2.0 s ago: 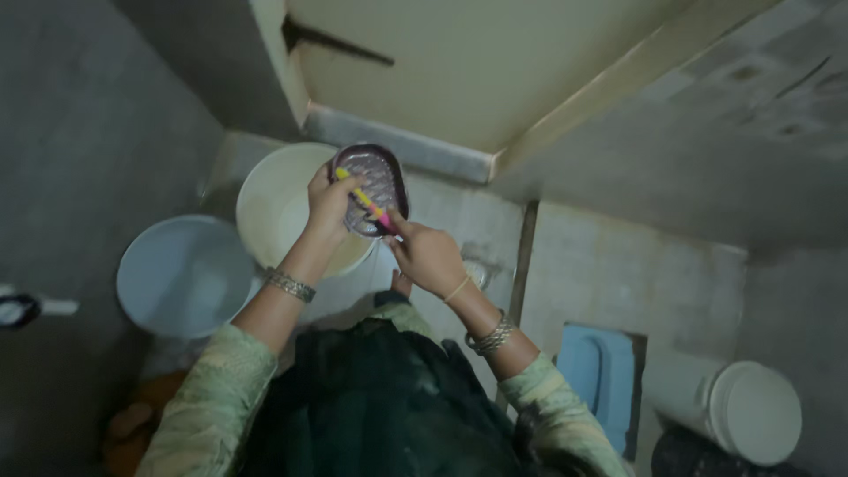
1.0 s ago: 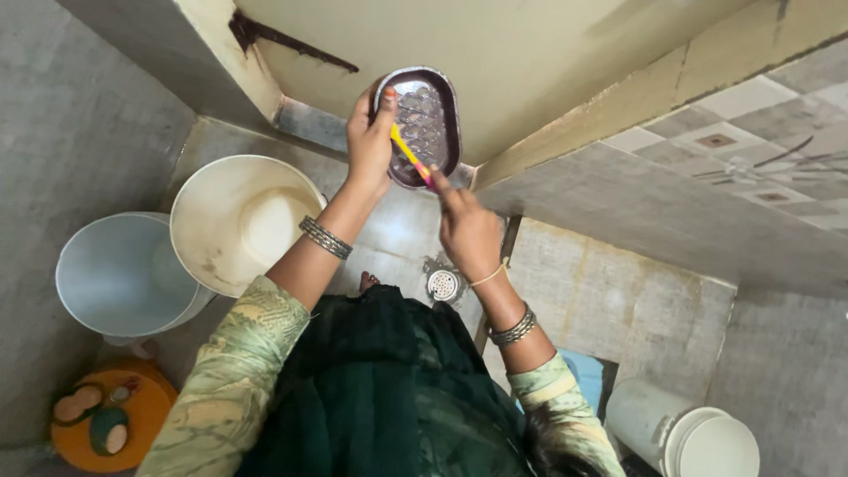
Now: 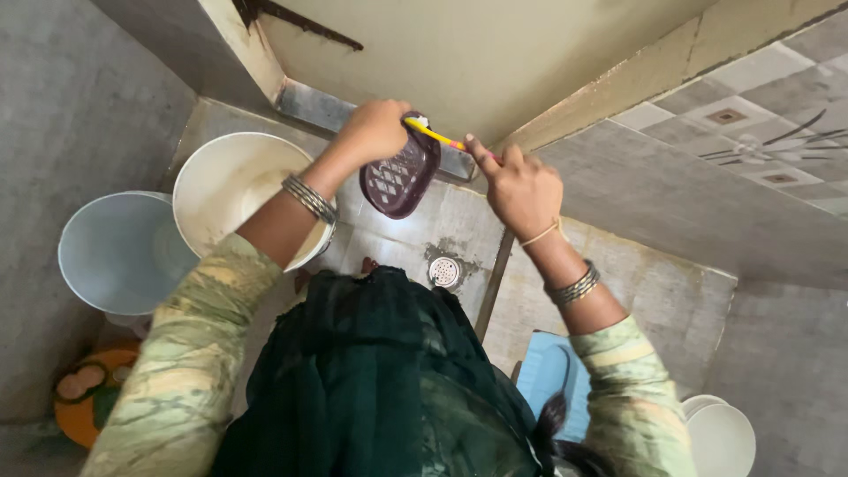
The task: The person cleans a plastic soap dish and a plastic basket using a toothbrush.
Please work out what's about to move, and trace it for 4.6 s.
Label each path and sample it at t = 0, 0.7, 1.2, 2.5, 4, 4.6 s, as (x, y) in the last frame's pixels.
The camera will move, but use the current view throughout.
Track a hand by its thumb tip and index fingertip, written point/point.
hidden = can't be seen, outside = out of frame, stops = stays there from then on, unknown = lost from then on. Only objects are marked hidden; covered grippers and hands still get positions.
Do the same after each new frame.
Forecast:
purple plastic soap dish: (400, 170) (382, 156) (403, 127) (401, 100) (373, 119) (385, 127)
yellow and pink toothbrush: (461, 147) (457, 145) (449, 160) (420, 196) (447, 166) (398, 161)
left hand: (403, 128)/(414, 114) (384, 111)/(403, 96) (375, 124)/(364, 74) (370, 89)/(375, 64) (335, 93)/(331, 72) (370, 125)/(354, 94)
right hand: (500, 168)/(468, 142) (493, 168)/(470, 138) (456, 185)/(458, 156) (435, 234)/(433, 190) (457, 191)/(457, 164) (635, 6)/outside

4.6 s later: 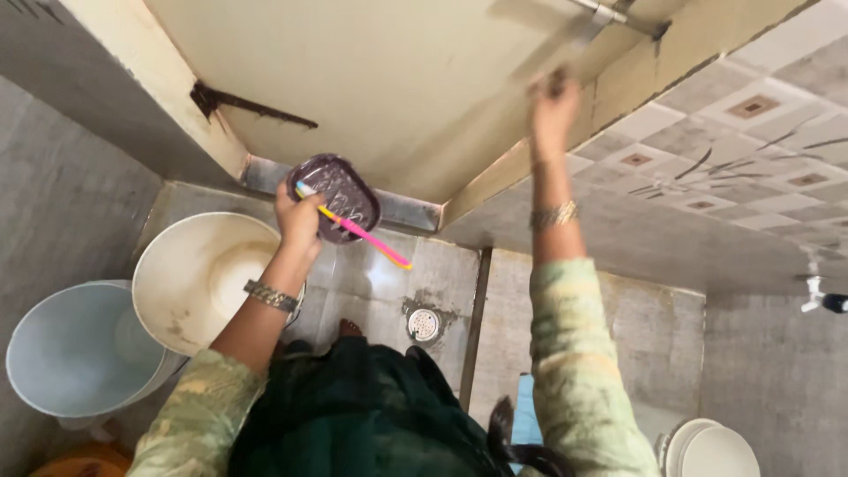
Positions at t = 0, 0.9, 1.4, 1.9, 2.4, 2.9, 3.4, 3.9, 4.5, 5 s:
purple plastic soap dish: (337, 197) (347, 196) (367, 227) (347, 294) (251, 401) (207, 464) (189, 443) (166, 431) (189, 393) (210, 384)
yellow and pink toothbrush: (352, 227) (358, 232) (369, 273) (381, 318) (267, 405) (255, 435) (258, 426) (263, 412) (263, 397) (258, 391)
beige door with metal latch: (411, 77) (409, 107) (404, 229) stops
left hand: (322, 198)/(305, 171) (331, 191)/(313, 161) (352, 220)/(341, 182) (320, 267)/(321, 248) (204, 386)/(206, 355) (175, 429)/(186, 408) (156, 431)/(158, 405) (116, 433)/(104, 408) (132, 412)/(110, 396) (158, 398)/(140, 380)
right hand: (539, 78)/(562, 60) (533, 79)/(517, 104) (375, 280)/(396, 238) (400, 341)/(391, 318) (291, 409)/(272, 404) (292, 425)/(249, 432) (286, 427)/(257, 424) (295, 415)/(261, 410) (286, 409)/(259, 396) (292, 399)/(258, 391)

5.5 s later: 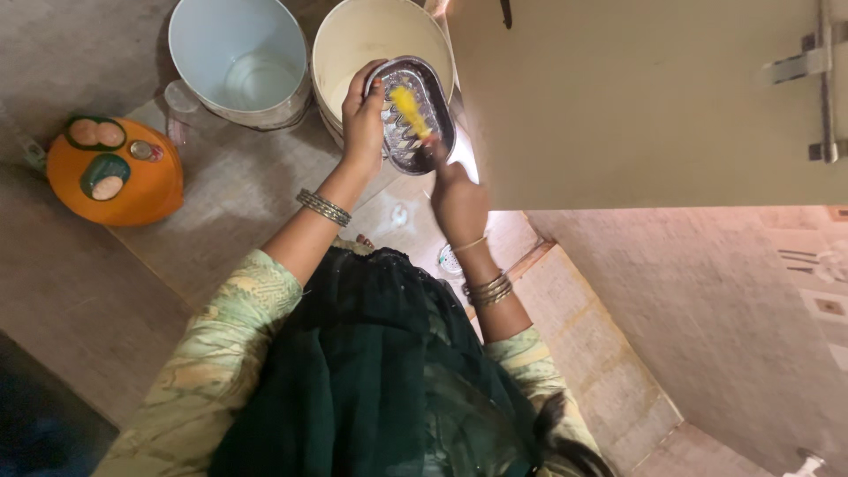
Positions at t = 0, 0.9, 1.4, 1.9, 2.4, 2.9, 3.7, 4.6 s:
purple plastic soap dish: (411, 115) (421, 139) (393, 148) (404, 133) (407, 116) (389, 101) (417, 108) (431, 132)
yellow and pink toothbrush: (428, 139) (445, 143) (441, 186) (450, 154) (445, 158) (442, 169) (413, 180) (415, 172)
left hand: (378, 83)/(384, 67) (404, 102)/(412, 92) (380, 111)/(395, 96) (382, 104)/(396, 78) (370, 90)/(375, 63) (356, 74)/(362, 48) (387, 90)/(393, 66) (399, 94)/(407, 78)
right hand: (447, 171)/(434, 135) (463, 173)/(449, 138) (456, 199)/(442, 183) (466, 172)/(455, 152) (450, 182)/(451, 155) (447, 193)/(446, 166) (414, 203)/(418, 171) (417, 195)/(422, 163)

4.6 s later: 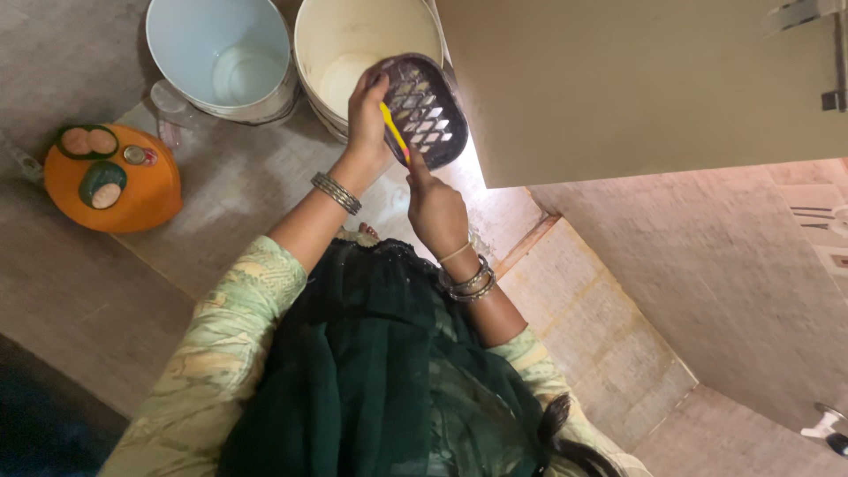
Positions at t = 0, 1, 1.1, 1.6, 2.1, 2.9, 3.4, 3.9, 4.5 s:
purple plastic soap dish: (420, 111) (419, 122) (412, 111) (393, 104) (382, 93) (369, 155) (369, 139) (397, 106) (386, 109)
yellow and pink toothbrush: (407, 155) (407, 158) (409, 171) (416, 175) (436, 148) (434, 144) (442, 146) (421, 106) (383, 149)
left hand: (383, 74)/(391, 56) (391, 84)/(402, 65) (380, 78)/(390, 59) (367, 66)/(378, 44) (350, 83)/(358, 40) (380, 107)/(399, 103) (374, 98)/(397, 93) (357, 79)/(360, 60) (351, 72)/(357, 54)
right hand: (411, 179)/(413, 146) (416, 185)/(417, 152) (416, 200)/(418, 165) (428, 201)/(422, 171) (446, 175)/(443, 146) (454, 158)/(436, 142) (459, 156)/(458, 147) (429, 142)/(431, 99) (415, 180)/(388, 137)

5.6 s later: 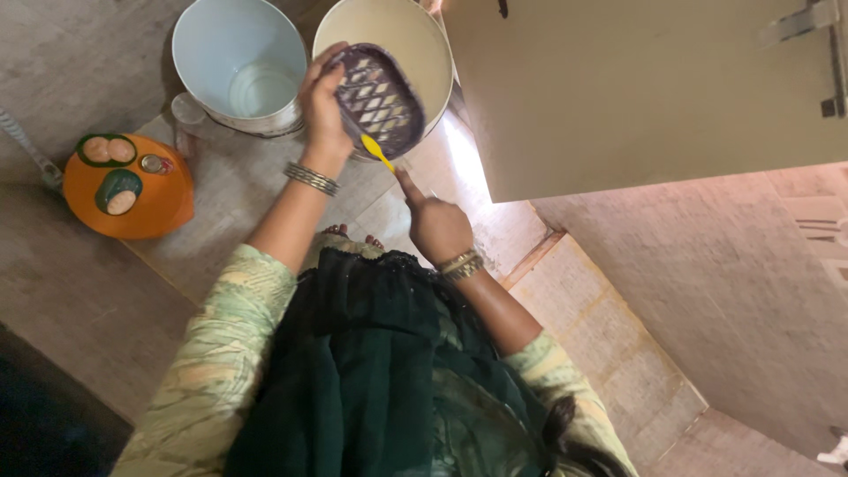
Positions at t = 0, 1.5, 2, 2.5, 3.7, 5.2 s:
purple plastic soap dish: (376, 101) (353, 135) (190, 84) (105, 44) (97, 20) outside
yellow and pink toothbrush: (395, 172) (396, 106) (262, 69) outside (95, 80) (116, 67)
left hand: (341, 73)/(346, 51) (342, 92)/(358, 81) (124, 82)/(105, 49) (126, 103)/(92, 90) (108, 69)/(92, 49) (0, 59)/outside
right hand: (420, 206)/(401, 160) (436, 122)/(403, 99) (265, 88)/(260, 62) outside (141, 103)/(82, 69) (144, 104)/(125, 56)

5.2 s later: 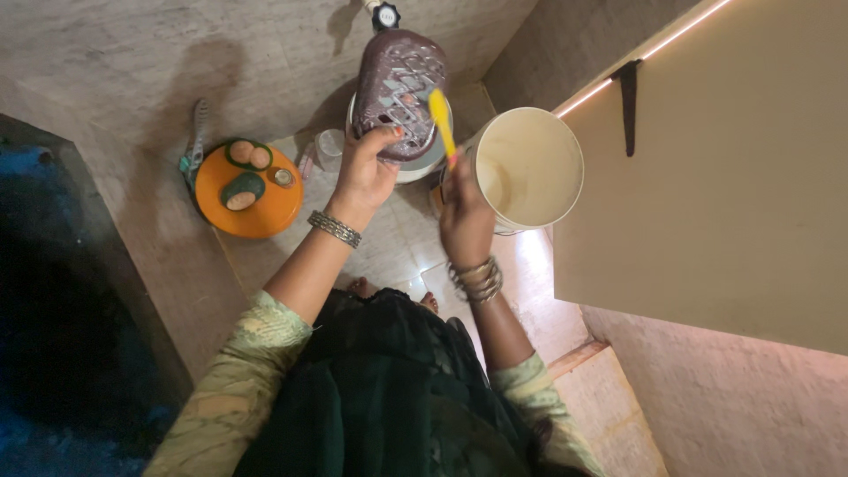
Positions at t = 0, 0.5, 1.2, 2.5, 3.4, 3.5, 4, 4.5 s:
purple plastic soap dish: (399, 95) (425, 124) (466, 172) (431, 158) (405, 161) (399, 151) (393, 133) (375, 112)
yellow and pink toothbrush: (452, 156) (433, 165) (523, 145) (482, 186) (474, 193) (470, 177) (466, 181) (458, 179)
left hand: (395, 135)/(393, 101) (416, 167)/(410, 126) (444, 224)/(459, 191) (426, 179)/(424, 168) (385, 173)/(404, 138) (378, 165)/(398, 131) (368, 148)/(391, 123) (355, 132)/(371, 101)
right hand: (453, 185)/(465, 152) (447, 194)/(458, 155) (509, 161)/(529, 117) (483, 208)/(489, 184) (476, 210)/(482, 186) (474, 203)/(479, 178) (467, 205)/(472, 178) (457, 204)/(464, 178)

